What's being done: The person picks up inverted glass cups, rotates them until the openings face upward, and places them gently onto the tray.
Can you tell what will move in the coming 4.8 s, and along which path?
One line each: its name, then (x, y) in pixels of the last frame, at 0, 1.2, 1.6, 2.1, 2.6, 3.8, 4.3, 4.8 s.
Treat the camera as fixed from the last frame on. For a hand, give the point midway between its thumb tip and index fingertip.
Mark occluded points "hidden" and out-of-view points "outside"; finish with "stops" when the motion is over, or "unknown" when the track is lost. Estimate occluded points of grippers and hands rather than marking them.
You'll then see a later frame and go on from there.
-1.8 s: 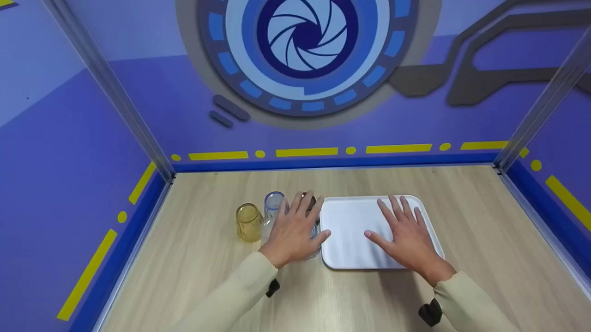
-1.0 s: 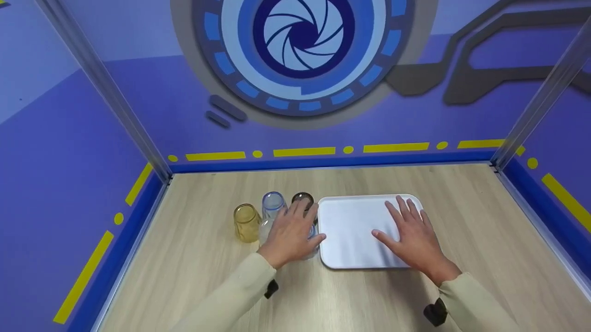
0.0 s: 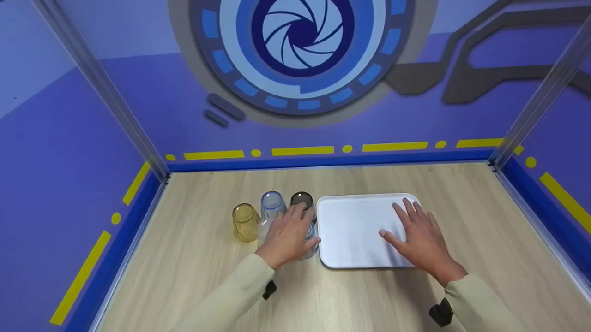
right hand: (389, 222) (402, 226) (408, 227) (408, 227) (413, 229) (419, 234) (424, 235) (426, 238)

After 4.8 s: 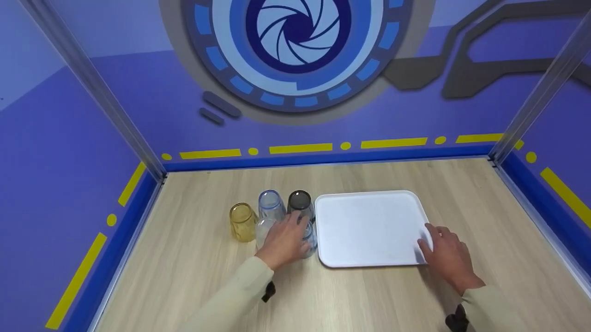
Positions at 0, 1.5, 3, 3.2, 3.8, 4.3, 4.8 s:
right hand: (426, 236) (439, 244) stops

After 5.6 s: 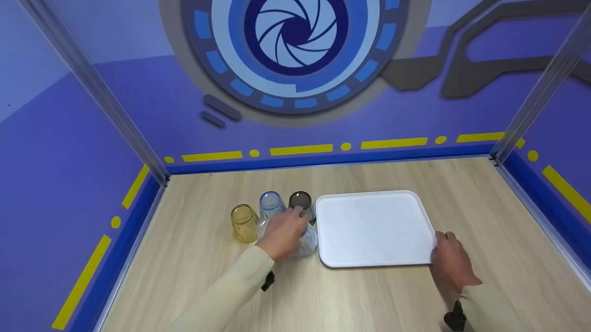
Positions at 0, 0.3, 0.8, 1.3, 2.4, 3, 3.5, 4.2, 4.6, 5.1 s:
light blue glass cup: (306, 240) (306, 239) (306, 238) (307, 237) (314, 235) (318, 234) (321, 233) (323, 231) stops
left hand: (306, 233) (306, 234) (305, 231) (306, 232) (313, 232) (316, 234) (317, 234) stops
right hand: (439, 245) (439, 245) (439, 245) (439, 245) (439, 244) (440, 243) (441, 242) (441, 238) (437, 237) (431, 236)

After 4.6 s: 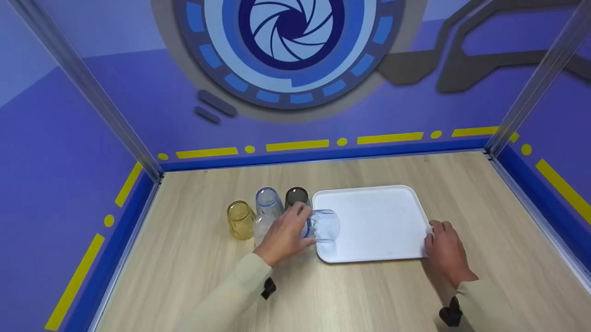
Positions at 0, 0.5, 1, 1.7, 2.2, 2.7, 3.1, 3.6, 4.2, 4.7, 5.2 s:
light blue glass cup: (322, 225) (325, 224) (326, 223) (331, 223) (333, 222) (336, 221) (338, 221) (338, 221) (340, 221) (344, 222) (348, 224)
left hand: (318, 230) (319, 230) (321, 230) (325, 231) (327, 231) (329, 231) (330, 231) (331, 231) (333, 231) (337, 232) (340, 234)
right hand: (433, 231) (427, 230) (420, 229) (410, 229) (405, 229) (399, 229) (394, 230) (386, 230) (380, 231) (376, 231) (374, 231)

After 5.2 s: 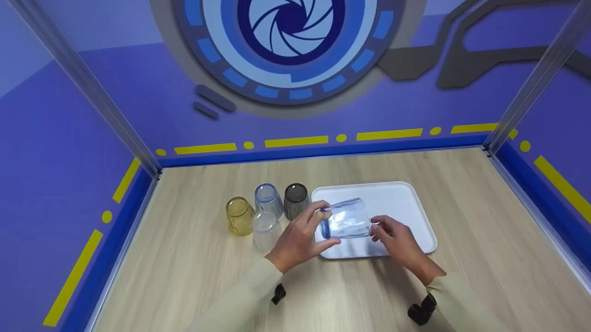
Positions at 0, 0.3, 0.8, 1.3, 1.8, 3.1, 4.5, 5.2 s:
left hand: (340, 230) (341, 232) (344, 233) (345, 235) (345, 237) (346, 232) (351, 233) (354, 235)

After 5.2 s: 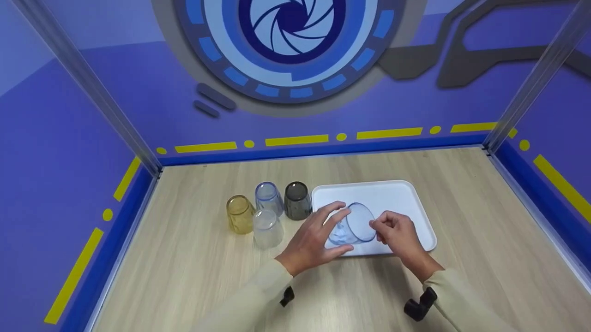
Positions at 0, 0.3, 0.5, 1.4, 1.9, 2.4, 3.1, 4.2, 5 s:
light blue glass cup: (352, 226) (351, 228) (351, 228) (349, 229) (348, 230) (347, 232) (345, 233) stops
right hand: (375, 229) (374, 230) (373, 230) (370, 230) (370, 230) (367, 230) (362, 230) (378, 224) (387, 222)

